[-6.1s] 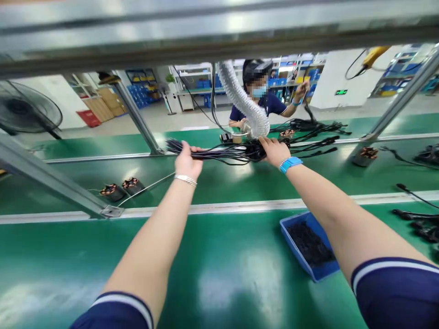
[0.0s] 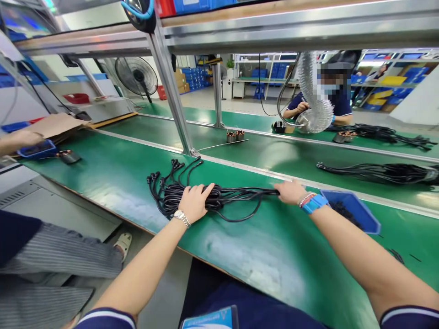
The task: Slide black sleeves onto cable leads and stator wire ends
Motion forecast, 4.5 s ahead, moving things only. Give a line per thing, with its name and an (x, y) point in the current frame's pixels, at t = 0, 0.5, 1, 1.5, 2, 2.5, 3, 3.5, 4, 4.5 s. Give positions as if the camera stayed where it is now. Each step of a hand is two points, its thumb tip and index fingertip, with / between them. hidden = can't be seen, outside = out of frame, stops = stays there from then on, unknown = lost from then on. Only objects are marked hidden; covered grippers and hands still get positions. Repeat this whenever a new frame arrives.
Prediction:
taped black cable bundle: (206, 197) (203, 197) (212, 194) (214, 199) (214, 198) (219, 198) (220, 195) stops
small black sleeve: hidden hidden hidden hidden hidden hidden (335, 203) (329, 201) (328, 202) (317, 206)
left hand: (206, 205)/(213, 186) (215, 206)/(216, 187) (217, 202)/(220, 185) (255, 224)/(263, 222) (299, 234)/(300, 230) (311, 218)/(312, 220) (312, 213)/(310, 216) stops
right hand: (280, 194)/(276, 191) (230, 204)/(225, 195) (291, 228)/(290, 227) (360, 227)/(349, 226) (343, 219)/(338, 220) (343, 216)/(337, 217) (332, 206)/(330, 207) (327, 205)/(324, 203) (327, 205)/(324, 204) (317, 210)/(315, 210)

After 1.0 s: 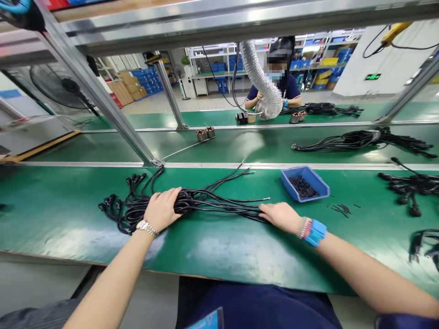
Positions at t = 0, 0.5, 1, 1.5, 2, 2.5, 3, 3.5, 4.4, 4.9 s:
small black sleeve: hidden hidden hidden hidden (288, 180) (280, 181) (280, 182) (272, 188) stops
left hand: (184, 210)/(184, 191) (227, 220)/(236, 216) (268, 217)/(268, 213) (272, 200)/(274, 201) (269, 196)/(270, 199) (270, 197)/(270, 197) (270, 196)/(270, 197) (269, 197)/(268, 197) (267, 195)/(268, 203) (264, 195)/(261, 194)
right hand: (260, 214)/(261, 212) (311, 196)/(305, 197) (302, 191)/(299, 193) (302, 189)/(298, 191) (286, 184)/(285, 186) (279, 185)/(277, 183) (279, 185)/(277, 185) (273, 192)/(271, 192) (273, 192)/(269, 194) (280, 187)/(277, 184)

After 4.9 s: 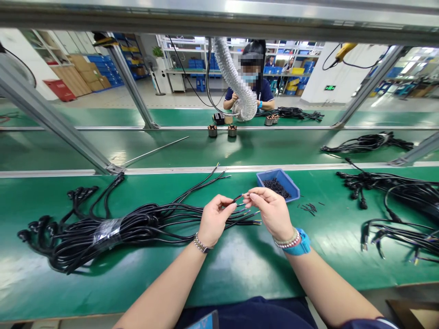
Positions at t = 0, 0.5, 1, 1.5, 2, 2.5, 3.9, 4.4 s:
taped black cable bundle: (126, 229) (126, 229) (124, 231) (120, 238) (131, 237) (130, 230) (121, 232) (122, 232)
small black sleeve: (244, 196) (245, 196) (235, 201) hidden hidden hidden hidden hidden
left hand: (236, 204)/(233, 204) (236, 205)/(234, 204) (236, 206)/(234, 207) (218, 213)/(226, 211) (233, 205)/(236, 212) (230, 206)/(232, 212) (231, 209)/(234, 211) (230, 209)/(234, 212)
right hand: (252, 196)/(249, 193) (251, 196)/(248, 196) (239, 200)/(239, 202) (234, 226)/(233, 228) (256, 210)/(249, 210) (274, 194)/(272, 194) (238, 200)/(238, 199) (235, 204)/(235, 202)

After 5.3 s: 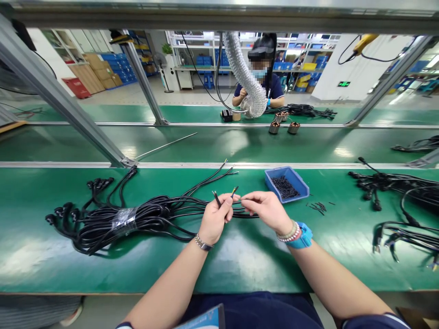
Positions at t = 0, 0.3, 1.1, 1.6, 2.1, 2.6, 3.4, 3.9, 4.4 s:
taped black cable bundle: (140, 218) (141, 218) (141, 217) (141, 217) (142, 218) (143, 217) (142, 218) (130, 221) (129, 220)
small black sleeve: (235, 190) (242, 195) (241, 194) (241, 191) (239, 193) (237, 192) (237, 195) hidden hidden
left hand: (233, 199)/(237, 203) (237, 201)/(241, 212) (237, 200)/(239, 209) (235, 200)/(235, 203) (237, 201)/(234, 205) (234, 201)/(230, 202) (234, 202)/(233, 202) (243, 216)/(242, 210) (233, 217)/(252, 216)
right hand: (242, 201)/(239, 202) (250, 193)/(246, 194) (242, 202)/(239, 205) (243, 192)/(242, 193) (241, 195)/(242, 197) (248, 190)/(241, 186) (246, 195)/(244, 199) (242, 205)/(239, 203) (231, 219)/(228, 222)

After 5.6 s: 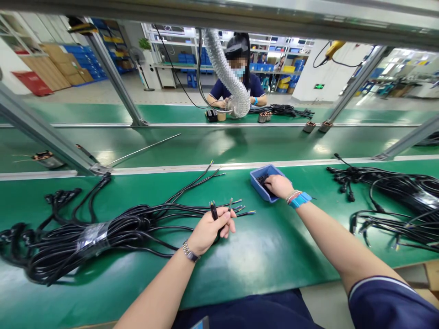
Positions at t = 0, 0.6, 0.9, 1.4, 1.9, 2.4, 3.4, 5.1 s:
taped black cable bundle: (115, 234) (112, 234) (110, 236) (109, 236) (109, 237) (110, 236) (111, 237) (105, 236)
small black sleeve: hidden (251, 190) (236, 196) (234, 198) (230, 203) (235, 197) (237, 198) hidden
left hand: (232, 213)/(235, 218) (228, 209)/(226, 213) (227, 209)/(223, 211) (227, 210)/(224, 212) (227, 210)/(224, 212) (228, 210)/(229, 215) (229, 211)/(231, 216) (239, 237)/(251, 233)
right hand: (265, 184)/(265, 186) (252, 189)/(252, 190) (238, 196)/(235, 196) (236, 199)/(235, 199) (230, 205)/(229, 204) (237, 197)/(235, 194) (239, 198)/(238, 196) (234, 234)/(232, 235)

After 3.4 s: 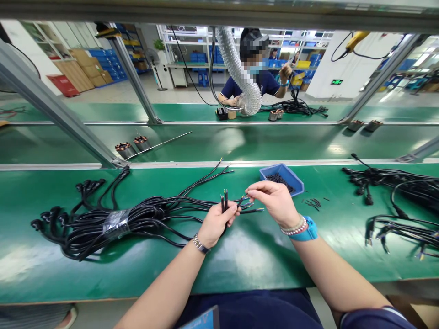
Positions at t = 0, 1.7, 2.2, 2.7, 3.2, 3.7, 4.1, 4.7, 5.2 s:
small black sleeve: hidden hidden hidden hidden (273, 178) (248, 192) (249, 192) (243, 192) (243, 194)
left hand: (238, 205)/(239, 210) (248, 229)/(260, 228) (245, 213)/(250, 216) (238, 206)/(242, 212) (238, 205)/(241, 208) (238, 207)/(238, 211) (239, 207)/(239, 211) (240, 208)/(237, 206) (237, 206)/(239, 203)
right hand: (249, 193)/(248, 191) (242, 229)/(240, 229) (286, 180)/(284, 185) (281, 180)/(279, 183) (274, 177)/(274, 179) (250, 193)/(251, 191) (251, 192)/(251, 190) (244, 197)/(244, 187) (246, 195)/(247, 184)

